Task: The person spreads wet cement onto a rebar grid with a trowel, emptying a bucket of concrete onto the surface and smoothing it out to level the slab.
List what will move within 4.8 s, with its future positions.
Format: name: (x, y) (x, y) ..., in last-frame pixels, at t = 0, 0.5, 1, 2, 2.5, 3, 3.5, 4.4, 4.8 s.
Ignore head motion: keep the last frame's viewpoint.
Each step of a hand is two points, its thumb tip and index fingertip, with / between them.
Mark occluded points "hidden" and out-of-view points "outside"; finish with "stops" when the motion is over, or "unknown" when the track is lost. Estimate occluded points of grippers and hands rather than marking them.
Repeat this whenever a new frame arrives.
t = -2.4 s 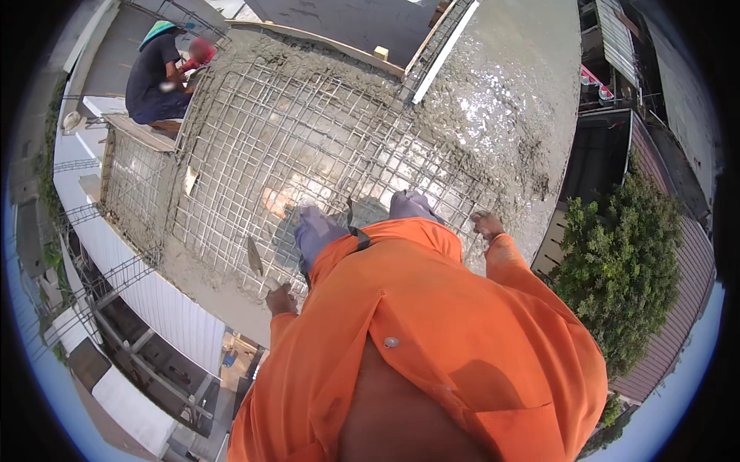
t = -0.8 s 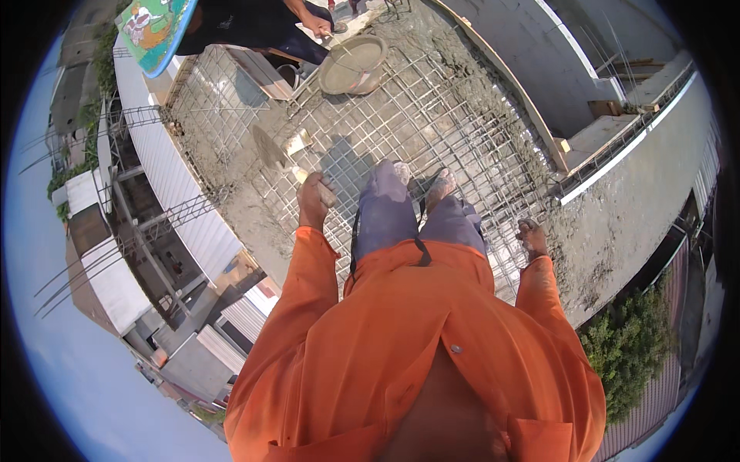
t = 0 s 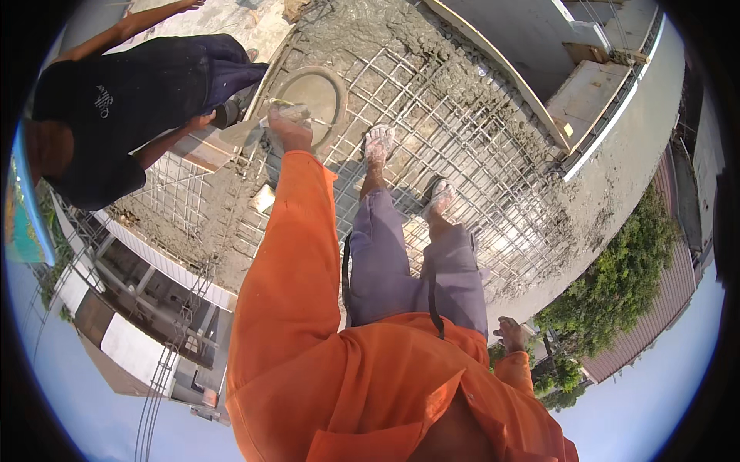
trowel with wooden handle: (257, 127) (259, 120) (377, 125) (590, 246) (602, 248) (602, 266) (643, 298) (630, 255) (635, 212)
cement-coated red bucket: (310, 104) (410, 122) (513, 221) (596, 318) (610, 314) (605, 300) (600, 298) (615, 286) (616, 245)
left hand: (269, 107)/(283, 100) (288, 114)/(293, 113) (393, 119)/(388, 123) (581, 260)/(576, 255) (589, 264)/(584, 259) (589, 284)/(587, 282) (628, 320)/(629, 312) (616, 267)/(616, 261) (620, 222)/(619, 214)
right hand: (503, 322)/(500, 319) (472, 325)/(468, 320) (439, 336)/(436, 333) (467, 356)/(462, 355) (507, 350)/(503, 348) (555, 303)/(553, 298) (570, 269)/(571, 261) (581, 274)/(583, 264) (605, 245)/(598, 239)

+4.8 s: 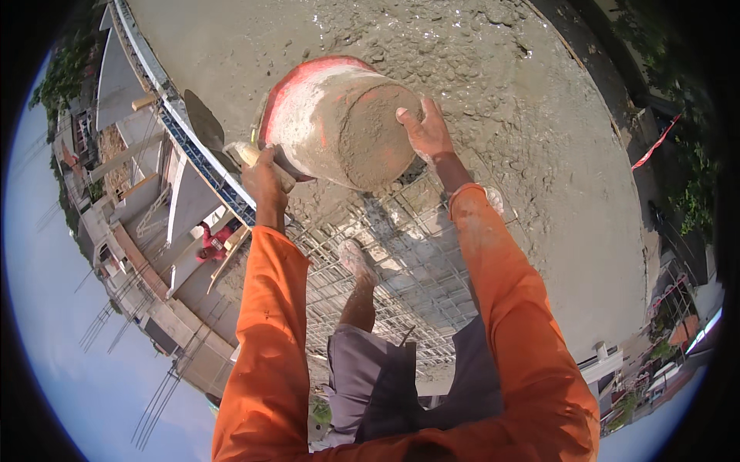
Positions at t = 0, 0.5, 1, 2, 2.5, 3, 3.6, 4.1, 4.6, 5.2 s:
trowel with wooden handle: (217, 136) (167, 243) hidden hidden (371, 257) (326, 301) (280, 320) (184, 327) (157, 323) (156, 307)
cement-coated red bucket: (341, 124) (242, 192) (137, 250) (372, 213) (429, 269) (377, 312) (311, 329) (211, 328) (163, 303) (184, 310)
left hand: (268, 148)/(264, 148) (214, 230)/(219, 219) (215, 248)/(218, 232) (356, 212)/(352, 208) (395, 310)/(387, 298) (368, 326)/(361, 319) (309, 353)/(308, 339) (202, 332)/(202, 329) (167, 318)/(168, 318) (166, 307)/(167, 305)
right hand: (397, 115)/(422, 99) (258, 210)/(280, 173) (149, 375)/(138, 364) (376, 323)/(414, 301) (521, 258)/(525, 246) (517, 343)/(515, 333) (466, 403)/(470, 398) (367, 373)/(376, 366) (303, 342)/(312, 337) (292, 379)/(302, 374)

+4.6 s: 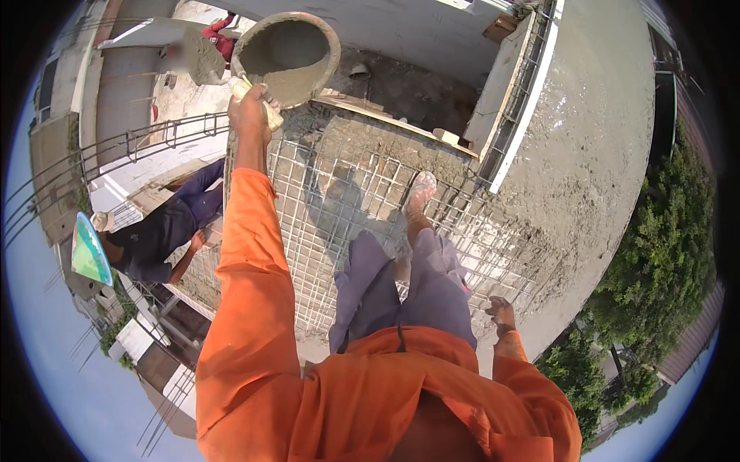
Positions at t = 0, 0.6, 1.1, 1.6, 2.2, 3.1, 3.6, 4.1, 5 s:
trowel with wooden handle: (215, 67) (225, 42) (210, 67) (232, 234) (258, 228) (259, 229) (278, 259) (341, 297) (493, 293)
cement-coated red bucket: (287, 60) (302, 112) (254, 47) hidden hidden hidden hidden hidden hidden
left hand: (262, 87)/(255, 86) (258, 64)/(258, 64) (228, 102)/(226, 98) (232, 270)/(236, 264) (252, 255)/(245, 249) (250, 250)/(246, 244) (266, 276)/(261, 273) (327, 313)/(321, 309) (467, 316)/(463, 302)
right hand: (494, 298)/(490, 295) (440, 325)/(438, 322) (380, 330)/(381, 326) (388, 313)/(387, 310) (393, 344)/(393, 341) (348, 362)/(345, 358) (358, 369)/(355, 365) (417, 384)/(415, 379) (479, 383)/(476, 378)

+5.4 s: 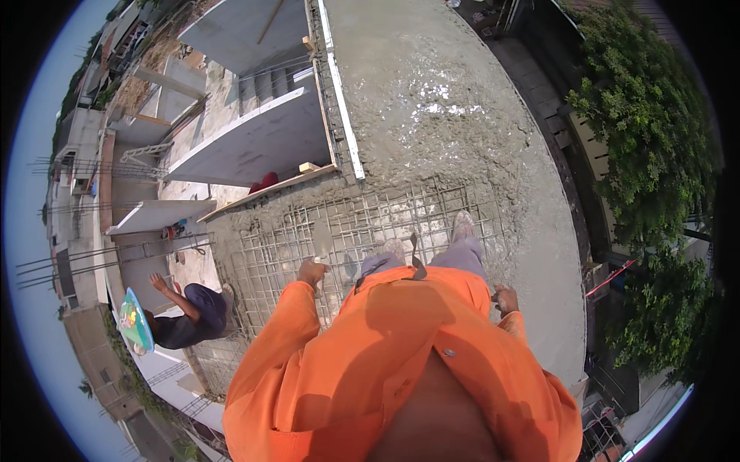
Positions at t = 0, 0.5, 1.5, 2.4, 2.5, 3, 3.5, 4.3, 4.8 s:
trowel with wooden handle: (321, 243) (338, 264) (341, 244) (352, 275) (341, 271) (329, 223) (331, 222) (415, 179) (485, 140)
left hand: (326, 269)/(320, 268) (351, 285)/(344, 287) (353, 270)/(348, 270) (370, 295)/(359, 298) (366, 287)/(356, 288) (344, 246)/(335, 244) (333, 243)/(329, 242) (415, 200)/(410, 196) (487, 161)/(484, 162)
right hand: (498, 285)/(495, 285) (539, 199)/(537, 203) (525, 213)/(521, 212) (531, 196)/(527, 197) (532, 200)/(528, 202) (520, 240)/(516, 241) (504, 263)/(501, 264) (467, 201)/(465, 203) (462, 217)/(459, 215)

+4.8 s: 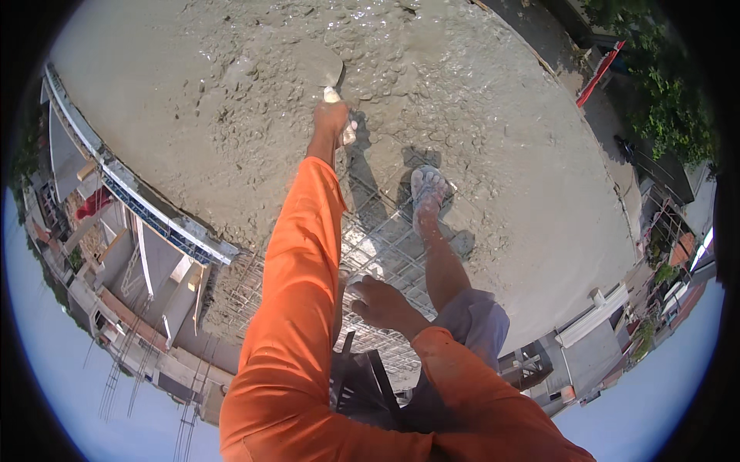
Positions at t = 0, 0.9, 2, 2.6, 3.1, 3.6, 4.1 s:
trowel with wooden handle: (324, 72) (266, 79) (247, 84) (230, 61) (183, 107) (242, 109) (302, 119)
left hand: (357, 108)/(353, 110) (283, 96)/(275, 100) (263, 107)/(256, 108) (240, 76)/(238, 70) (195, 127)/(195, 122) (252, 129)/(252, 125) (309, 155)/(302, 147)
right hand: (354, 303)/(353, 288) (354, 276)/(352, 257) (336, 267)/(334, 248) (328, 269)/(319, 247) (319, 271)/(313, 250) (323, 277)/(321, 256) (340, 282)/(336, 260)

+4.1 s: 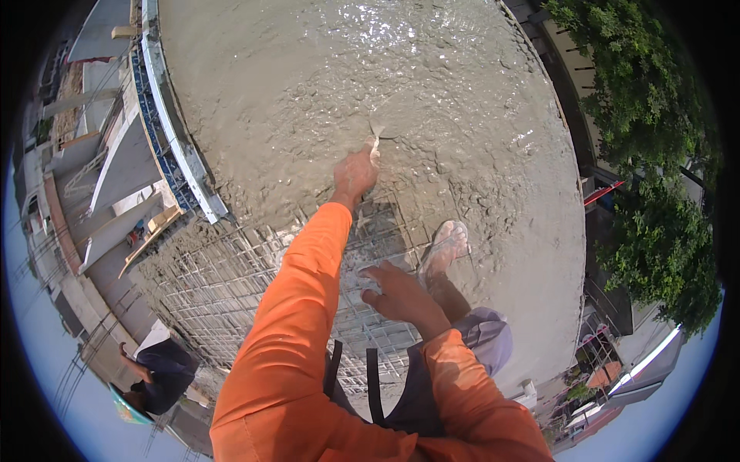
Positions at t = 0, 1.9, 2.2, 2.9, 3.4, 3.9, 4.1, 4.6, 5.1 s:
trowel with wooden handle: (387, 122) (281, 429) (276, 437) (218, 436) (198, 434) hidden hidden hidden hidden
left hand: (376, 158)/(368, 147) (313, 438)/(314, 438) (304, 445)/(306, 444) (239, 444)/(240, 443) (202, 439)/(206, 435) (201, 444)/(205, 440) (201, 442)/(205, 438) (199, 445)/(203, 441) (202, 450)/(205, 445)
right hand: (371, 293)/(371, 270) outside/(421, 449) (412, 380)/(406, 366) (252, 362)/(254, 348) (278, 458)/(283, 451) (282, 461)/(286, 455) (285, 461)/(288, 454) outside/(295, 455) outside/(299, 453)

